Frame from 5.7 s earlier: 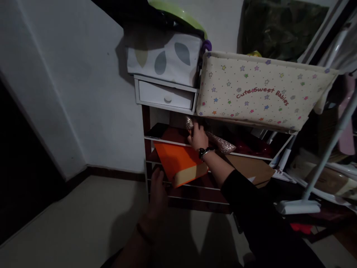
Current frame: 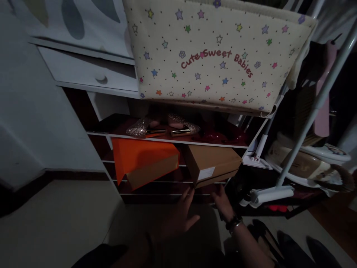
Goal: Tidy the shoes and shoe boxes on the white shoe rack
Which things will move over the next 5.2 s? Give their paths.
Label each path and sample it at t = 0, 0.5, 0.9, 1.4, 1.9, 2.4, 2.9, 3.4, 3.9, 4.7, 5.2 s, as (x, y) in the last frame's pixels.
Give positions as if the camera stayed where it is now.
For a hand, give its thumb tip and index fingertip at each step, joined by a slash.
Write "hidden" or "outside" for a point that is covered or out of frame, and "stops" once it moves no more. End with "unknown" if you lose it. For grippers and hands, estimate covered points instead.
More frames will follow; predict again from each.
brown UGG shoe box: (213, 164) (213, 164) (213, 164) (213, 164) (213, 164) (213, 164) (211, 169) (218, 188) (227, 217) (209, 170) (208, 162)

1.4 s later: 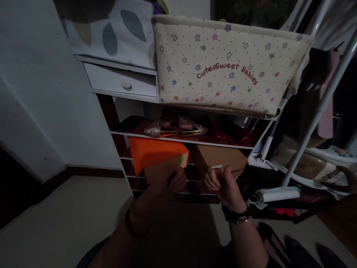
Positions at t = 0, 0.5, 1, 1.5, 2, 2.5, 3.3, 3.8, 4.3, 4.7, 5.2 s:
brown UGG shoe box: (219, 159) (219, 159) (219, 159) (218, 166) (225, 182) (234, 207) (216, 167) (215, 161) (217, 159) (219, 159) (218, 162)
left hand: (178, 158)/(170, 183) (158, 154)/(165, 179) (185, 163)/(188, 174) (191, 172)/(198, 175) (190, 177)/(203, 182) (207, 194)/(196, 177) (194, 181)/(192, 170) unknown
right hand: (227, 165)/(220, 186) (246, 166)/(232, 189) (244, 163)/(239, 165) (215, 187)/(223, 165) (224, 217)/(215, 206) (267, 242)/(276, 227) (232, 192)/(238, 182) (230, 167)/(234, 160) (231, 168)/(236, 161) (230, 167)/(238, 161) (235, 177)/(247, 165)

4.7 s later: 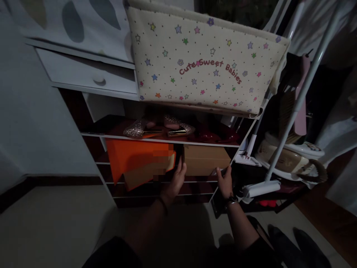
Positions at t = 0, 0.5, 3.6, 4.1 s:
left hand: (184, 163)/(182, 156) (178, 180)/(177, 173) unknown
right hand: (217, 168)/(225, 160) (222, 177)/(233, 164) (162, 171)/(168, 166) (163, 171)/(172, 165)

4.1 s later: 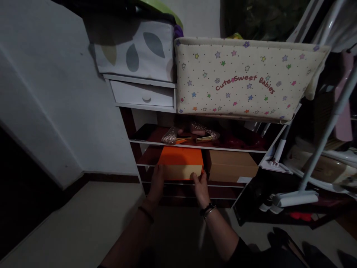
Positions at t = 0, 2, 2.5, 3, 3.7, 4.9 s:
glittery gold high heel: (174, 136) (182, 128) stops
glittery gold high heel: (204, 133) (196, 130) stops
dark red shoe: (233, 141) (233, 141) (233, 141) (233, 141) (231, 140) (214, 132)
dark red shoe: (254, 141) (254, 141) (254, 141) (254, 141) (259, 142) (237, 133)
left hand: (162, 162)/(166, 162) (188, 137)/(173, 124) (188, 140)/(179, 126) unknown
right hand: (194, 172)/(200, 167) (191, 141)/(197, 130) (191, 142)/(199, 128) (192, 143)/(200, 129) (260, 145)/(266, 141) (231, 140)/(238, 126)

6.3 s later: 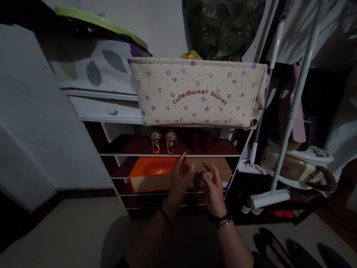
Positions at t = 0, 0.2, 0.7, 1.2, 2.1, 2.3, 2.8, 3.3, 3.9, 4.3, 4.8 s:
brown UGG shoe box: (209, 169) (209, 169) (209, 169) (209, 169) (210, 173) (210, 177) (226, 212) (227, 208) (220, 191) (216, 186) (215, 183)
left hand: (194, 164)/(186, 152) (191, 181)/(180, 158) (154, 267)/(146, 173) outside/(145, 188) (185, 192)/(188, 189) (189, 200)/(195, 196) (191, 197)/(201, 194) (198, 206)/(190, 190) (181, 191)/(184, 183) (177, 190)/(181, 183) (175, 191)/(179, 184)
right hand: (204, 173)/(211, 160) (199, 186)/(207, 163) (215, 256)/(230, 174) (218, 249)/(229, 178) (203, 190)/(201, 174) (209, 198)/(203, 188) (233, 259)/(243, 248) unknown

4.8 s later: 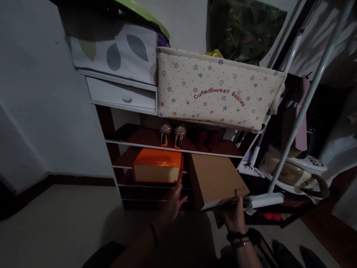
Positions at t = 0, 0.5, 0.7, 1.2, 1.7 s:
orange shoe box: (158, 165) (143, 165) (138, 167) stops
brown UGG shoe box: (216, 181) (216, 172) (211, 173) stops
dark red shoe: (214, 140) (214, 140) (214, 140) (219, 141) (228, 146)
left hand: (179, 184)/(183, 178) (154, 190)/(158, 188) (149, 194)/(151, 191) (158, 198)/(159, 197) (160, 198)/(163, 202)
right hand: (236, 189)/(229, 186) (240, 173)/(248, 172) (226, 162)/(227, 150) (221, 143)/(230, 135) (213, 138)/(215, 137)

